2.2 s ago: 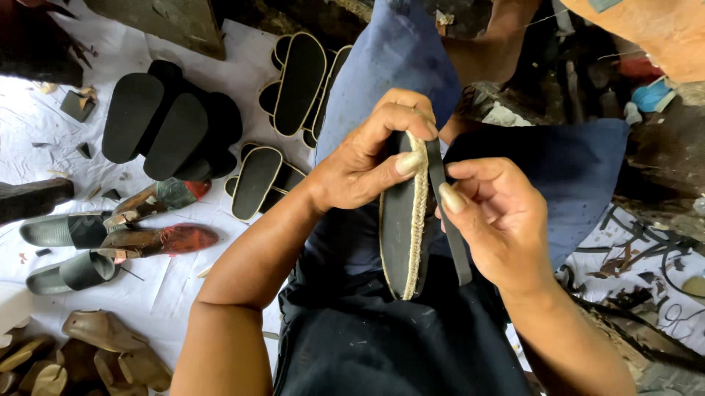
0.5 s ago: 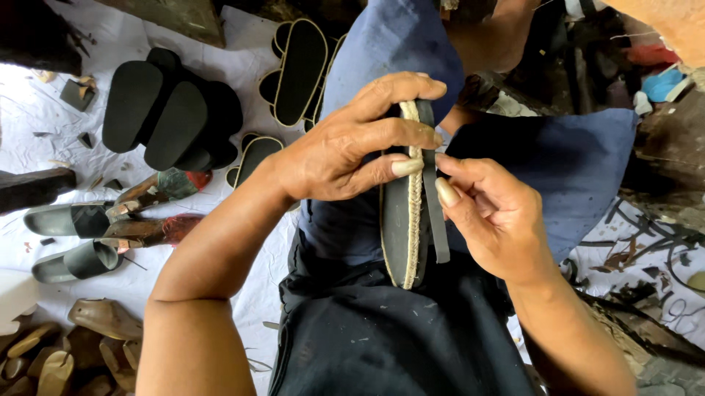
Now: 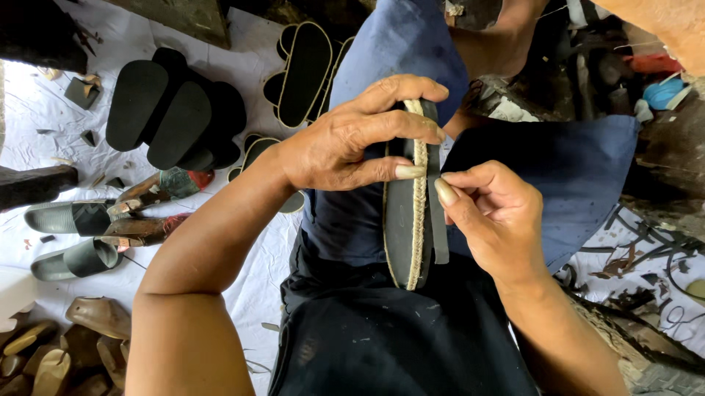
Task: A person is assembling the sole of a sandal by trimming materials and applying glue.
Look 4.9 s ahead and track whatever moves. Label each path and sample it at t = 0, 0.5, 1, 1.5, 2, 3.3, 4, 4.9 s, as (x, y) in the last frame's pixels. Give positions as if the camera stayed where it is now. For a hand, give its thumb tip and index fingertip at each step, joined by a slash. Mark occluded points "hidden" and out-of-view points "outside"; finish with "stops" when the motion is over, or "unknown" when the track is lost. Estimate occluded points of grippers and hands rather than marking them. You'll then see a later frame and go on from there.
black sandal sole with braided jute edge: (409, 198) (406, 196) (409, 207) (436, 219) (668, 290) (564, 262) (564, 194) outside
narrow black rubber edging strip: (435, 198) (431, 199) (427, 202) (446, 211) (647, 309) (530, 255) (529, 200) (662, 226)
left hand: (410, 172)/(439, 139) (406, 173)/(436, 140) (409, 175)/(438, 135) (407, 212)/(426, 153) (557, 306)/(554, 261) (488, 308)/(505, 263) (505, 251)/(505, 199) (569, 273)/(581, 218)
right hand: (440, 189)/(446, 185) (436, 193)/(440, 188) (425, 196)/(433, 193) (479, 259)/(482, 219) outside outside outside (668, 329)/(658, 294)

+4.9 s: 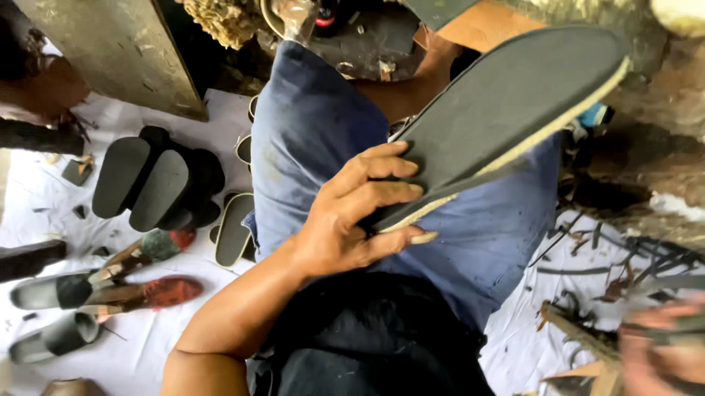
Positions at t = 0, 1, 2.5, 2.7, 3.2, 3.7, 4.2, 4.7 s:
black sandal sole with braided jute edge: (501, 121) (532, 153) (532, 168) (532, 167) (534, 178) (527, 181) (517, 181) (510, 174)
narrow black rubber edging strip: (468, 185) (501, 224) (492, 240) (493, 241) (492, 263) (482, 277) (475, 273) (448, 258)
red and black scissors: (666, 324) (519, 294) (497, 304) (498, 308) (494, 323) (492, 325) (489, 324) (491, 317)
left hand: (416, 236)/(413, 189) (430, 258)/(455, 215) (430, 269)/(445, 231) (426, 274)/(445, 243) (425, 284)/(442, 256) (413, 290)/(441, 268) (414, 289)/(437, 263) (412, 284)/(434, 255)
right hand: (613, 320)/(595, 286) (502, 325)/(506, 275) (478, 308)/(491, 286) (495, 296)/(489, 285) (485, 333)/(473, 312) (481, 346)/(476, 294) (478, 341)/(474, 290) (478, 329)/(476, 298)

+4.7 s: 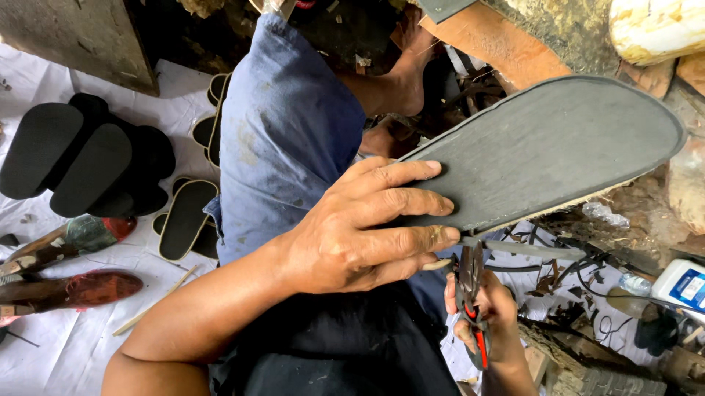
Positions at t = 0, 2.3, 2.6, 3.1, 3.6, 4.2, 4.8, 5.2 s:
black sandal sole with braided jute edge: (538, 158) (592, 186) (601, 212) (599, 238) (609, 238) (506, 233) (277, 166) (264, 150)
narrow black rubber edging strip: (467, 240) (503, 281) (509, 289) (506, 289) (516, 277) (503, 252) hidden hidden
red and black scissors: (471, 306) hidden hidden hidden hidden outside stops
left hand: (430, 267)/(451, 237) (486, 309)/(487, 258) (502, 314)/(497, 276) (496, 322)/(502, 275) (496, 307)/(512, 263) (476, 276)/(503, 207) (324, 147)/(308, 99) (306, 141)/(282, 72)

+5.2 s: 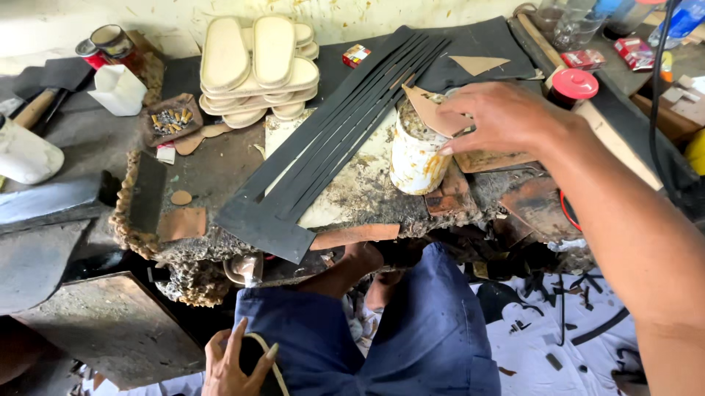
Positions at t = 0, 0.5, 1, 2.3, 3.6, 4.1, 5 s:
black sandal sole with braided jute edge: (260, 369) (245, 350) stops
tan triangular glue spreader: (437, 113) (522, 61) (577, 121) (489, 95) (491, 86) (511, 132) (498, 269)
crusty white glue jar lid: (425, 119) (425, 119) (432, 117) (408, 123) (407, 126) (411, 124) (443, 112)
left hand: (272, 350)/(245, 320) (314, 241)/(286, 204) (463, 139)/(432, 88) (434, 150)/(404, 82) (428, 154)/(386, 97) (432, 155)/(396, 92) (433, 164)/(434, 62)
right hand: (445, 152)/(439, 108) (540, 75)/(515, 70) (592, 128)/(600, 116) (507, 105)/(512, 98) (493, 94)/(487, 73) (533, 132)/(532, 113) (516, 274)/(512, 264)

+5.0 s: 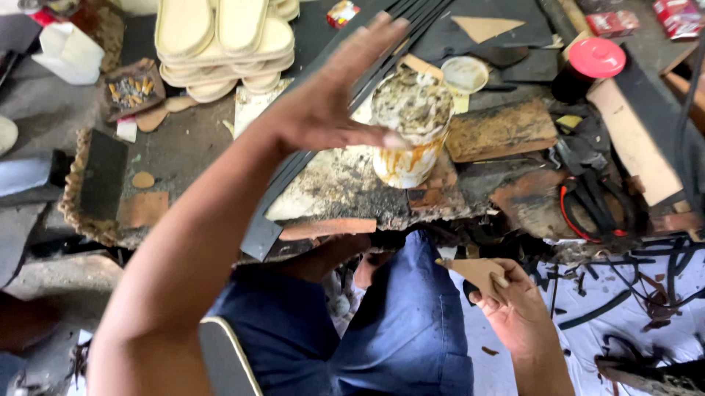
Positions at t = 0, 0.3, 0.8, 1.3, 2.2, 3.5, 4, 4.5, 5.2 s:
black sandal sole with braided jute edge: (226, 359) (226, 359) outside (287, 357) (325, 322) (286, 270) (284, 272) (281, 272) (221, 317)
narrow black rubber edging strip: hidden hidden hidden outside outside (267, 382) (263, 386) (262, 384) outside
tan triangular glue spreader: (478, 274) (489, 273) (425, 288) (417, 253) (396, 272) (347, 380) (348, 380) (352, 370) (510, 98)
left hand: (396, 170)/(404, 36) (206, 236)/(213, 213) (197, 389)/(216, 330) outside outside (264, 388)/(252, 385) (257, 389)/(252, 390) (253, 391)/(252, 388) (239, 392)/(214, 384)
right hand: (496, 282)/(494, 268) (502, 289)/(477, 271) (441, 304)/(442, 307) (431, 272)/(433, 282) (436, 327)/(434, 320) (357, 389)/(371, 367) (358, 389)/(372, 364) (367, 377)/(376, 359) (546, 84)/(551, 60)

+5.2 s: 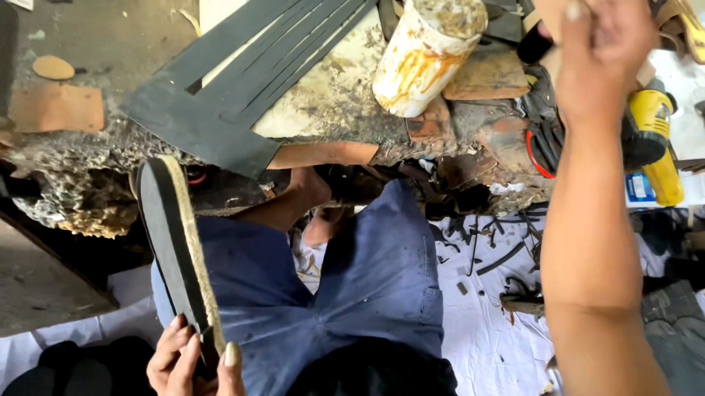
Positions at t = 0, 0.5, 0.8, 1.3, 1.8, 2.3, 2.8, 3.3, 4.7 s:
black sandal sole with braided jute edge: (182, 264) (181, 303) (216, 337) (242, 329) (247, 335) (249, 336) (245, 340) (245, 342) (226, 356)
narrow black rubber edging strip: (207, 346) (191, 382) outside outside outside outside outside outside outside
left hand: (231, 338)/(199, 331) outside/(179, 385) outside outside outside outside outside outside outside
right hand: (596, 3)/outside (285, 268)/(269, 269) (246, 361)/(236, 346) (294, 392)/(289, 374) outside/(295, 390) outside/(297, 389) outside/(293, 384) outside/(290, 386) outside/(284, 389)

